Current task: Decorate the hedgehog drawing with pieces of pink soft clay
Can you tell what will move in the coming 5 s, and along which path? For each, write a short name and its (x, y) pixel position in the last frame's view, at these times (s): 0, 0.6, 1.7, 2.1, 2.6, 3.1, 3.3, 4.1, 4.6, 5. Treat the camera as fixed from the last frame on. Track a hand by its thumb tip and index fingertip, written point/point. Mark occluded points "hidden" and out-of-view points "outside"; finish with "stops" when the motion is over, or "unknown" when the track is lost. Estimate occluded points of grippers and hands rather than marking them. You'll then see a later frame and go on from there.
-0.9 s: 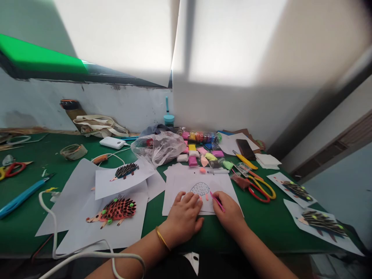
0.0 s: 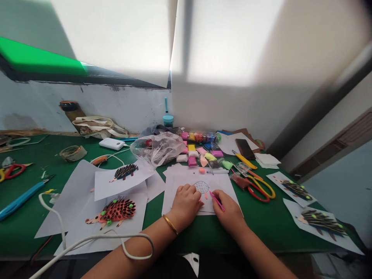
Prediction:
pink sculpting tool: (217, 201) (213, 203) (215, 203) (216, 209) (213, 203) (211, 203) (210, 203) (206, 198) (210, 198) (207, 200)
left hand: (202, 205)/(199, 202) (209, 227)/(208, 210) (205, 222)/(201, 215) (205, 222)/(201, 216) (204, 222)/(201, 215) (204, 221)/(201, 215) (204, 221)/(201, 215) (203, 221)/(201, 215) (203, 222)/(204, 211) (202, 221)/(203, 211)
right hand: (215, 199)/(212, 197) (211, 201)/(209, 203) (217, 202)/(211, 202) (220, 216)/(211, 213) (216, 203)/(212, 204) (214, 201)/(213, 204) (213, 201)/(211, 204) (209, 198)/(208, 201) (212, 198)/(209, 199) (210, 199)/(205, 199)

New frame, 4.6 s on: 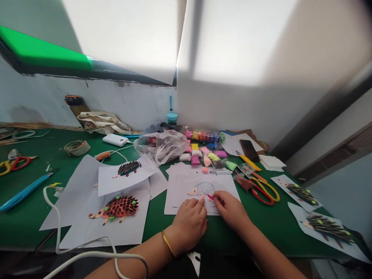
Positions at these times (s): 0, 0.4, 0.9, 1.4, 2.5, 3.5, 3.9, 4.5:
pink sculpting tool: (213, 198) (210, 200) (218, 198) (218, 195) (230, 183) (224, 180) stops
left hand: (206, 221)/(207, 211) (204, 221)/(206, 211) (205, 221)/(205, 211) (207, 222)/(210, 202) (194, 181)/(195, 180) (189, 162)/(191, 160) (194, 169)/(195, 169) (196, 171)/(197, 170)
right hand: (216, 198)/(212, 199) (213, 199)/(208, 199) (221, 200)/(215, 193) (221, 198)/(216, 193) (233, 188)/(226, 181) (226, 189)/(220, 183) (224, 189)/(220, 185) (225, 174)/(220, 168)

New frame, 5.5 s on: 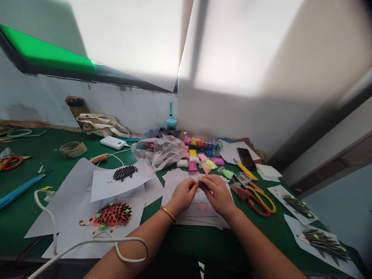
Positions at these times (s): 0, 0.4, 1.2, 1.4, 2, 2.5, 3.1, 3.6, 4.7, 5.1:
small plastic packet of black clay: (202, 184) (203, 185) (196, 181) (193, 176) stops
left hand: (198, 185)/(198, 189) (200, 184)/(195, 188) (191, 177)/(189, 183) (186, 174)/(185, 179) (187, 174)/(186, 180) stops
right hand: (204, 186)/(199, 179) (200, 191)/(197, 178) (214, 195)/(208, 189) (217, 211)/(207, 206) (215, 213)/(206, 209) (215, 217)/(204, 212) (214, 212)/(205, 208) (215, 214)/(205, 209) (206, 216)/(198, 211) (207, 214)/(198, 210)

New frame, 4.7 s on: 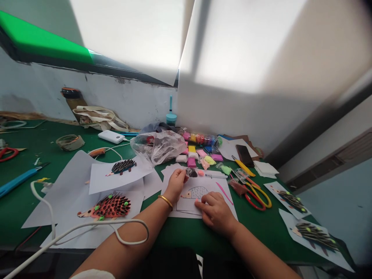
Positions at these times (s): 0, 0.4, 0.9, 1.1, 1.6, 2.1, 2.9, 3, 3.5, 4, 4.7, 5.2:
small plastic packet of black clay: (192, 173) (192, 173) (191, 173) (192, 173) (192, 173) (203, 182) (204, 187) (205, 187) (208, 185) (203, 190) (218, 165) (218, 170)
left hand: (188, 169)/(186, 176) (188, 169)/(186, 175) (188, 169)/(186, 175) (187, 169)/(186, 176) (188, 169)/(187, 176) (198, 180)/(196, 183) (201, 183)/(201, 185) (199, 182)/(200, 184) (195, 178)/(195, 181) (196, 181)/(197, 185) (183, 169)/(184, 176) (183, 170)/(184, 177)
right hand: (204, 210)/(195, 205) (204, 207)/(196, 203) (204, 204)/(196, 202) (210, 200)/(202, 198) (213, 201)/(205, 194) (201, 186)/(199, 177) (201, 190)/(198, 183) (202, 189)/(200, 182) (204, 187)/(205, 178) (202, 183)/(202, 174) (217, 167)/(215, 169) (213, 184)/(208, 181)

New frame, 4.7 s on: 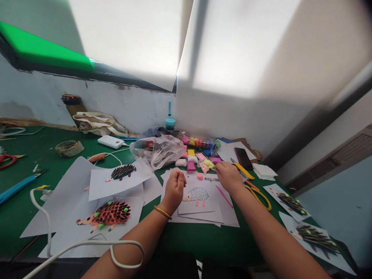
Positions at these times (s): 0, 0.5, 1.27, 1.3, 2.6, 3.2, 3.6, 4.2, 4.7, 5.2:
left hand: (183, 174)/(184, 180) (183, 174)/(184, 181) (193, 199)/(190, 202) (193, 199)/(190, 203) (191, 216)/(190, 213) (190, 213)/(190, 214) stops
right hand: (217, 171)/(214, 172) (213, 188)/(208, 184) (211, 199)/(206, 192) (211, 200)/(205, 193) (211, 203)/(206, 199) (199, 209)/(193, 205) (196, 212)/(192, 207) stops

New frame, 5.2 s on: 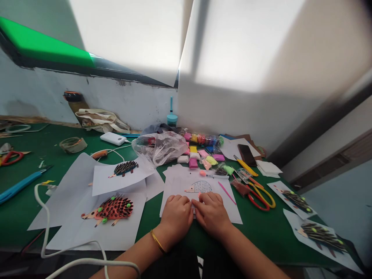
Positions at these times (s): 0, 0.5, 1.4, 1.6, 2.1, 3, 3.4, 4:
left hand: (191, 208)/(192, 209) (191, 207)/(192, 209) (191, 208)/(191, 209) (191, 208)/(191, 210) (191, 209)/(195, 200) (191, 208)/(195, 202) (191, 208)/(193, 205) (189, 185)/(190, 189)
right hand: (196, 209)/(192, 202) (200, 207)/(194, 198) (196, 209)/(192, 202) (197, 208)/(194, 206) (197, 210)/(193, 204) (201, 209)/(193, 200) (202, 206)/(193, 202) (205, 198)/(202, 199)

